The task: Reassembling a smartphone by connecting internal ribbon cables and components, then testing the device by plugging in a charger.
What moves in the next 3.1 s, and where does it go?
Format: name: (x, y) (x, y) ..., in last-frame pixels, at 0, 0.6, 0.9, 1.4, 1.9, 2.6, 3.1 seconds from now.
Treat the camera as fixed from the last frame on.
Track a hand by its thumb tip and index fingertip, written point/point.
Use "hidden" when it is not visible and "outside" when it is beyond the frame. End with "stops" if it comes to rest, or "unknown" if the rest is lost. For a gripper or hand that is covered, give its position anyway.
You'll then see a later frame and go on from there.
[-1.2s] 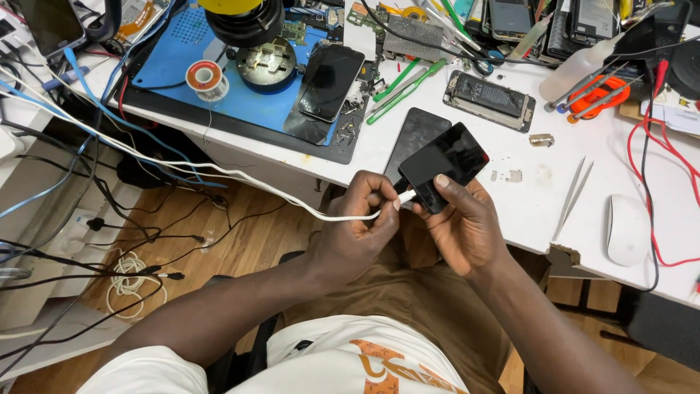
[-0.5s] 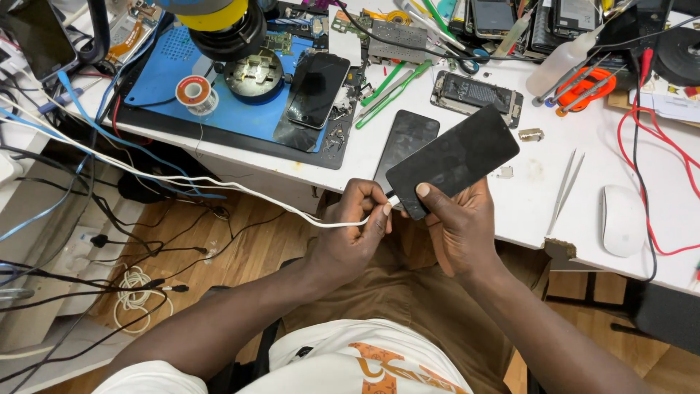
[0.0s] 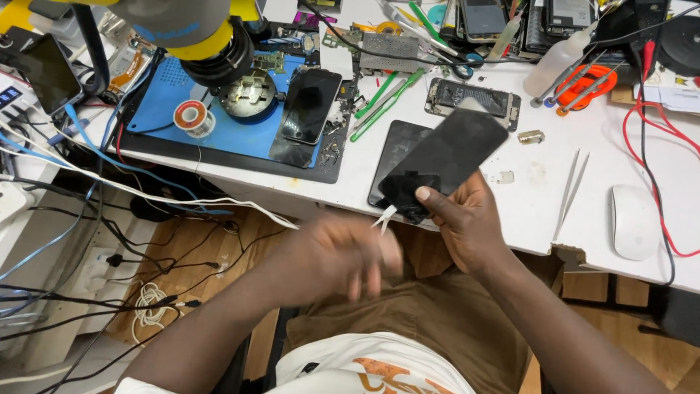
black smartphone: (443, 162) (343, 164) (334, 161) (357, 141) (354, 140) stops
white charging cable: (227, 201) (210, 229) (196, 234) (208, 208) stops
left hand: (388, 243)/(399, 262) (332, 144)/(364, 136) (294, 134)/(355, 128) (323, 114)/(376, 113) (322, 116)/(378, 112) (315, 115)/(370, 108) (315, 113)/(371, 110)
right hand: (424, 195)/(441, 171) (403, 211)/(398, 181) (427, 187)/(428, 182) (414, 186)/(414, 184) (413, 187)/(414, 184) (419, 194)/(417, 193) (414, 192)/(414, 190)

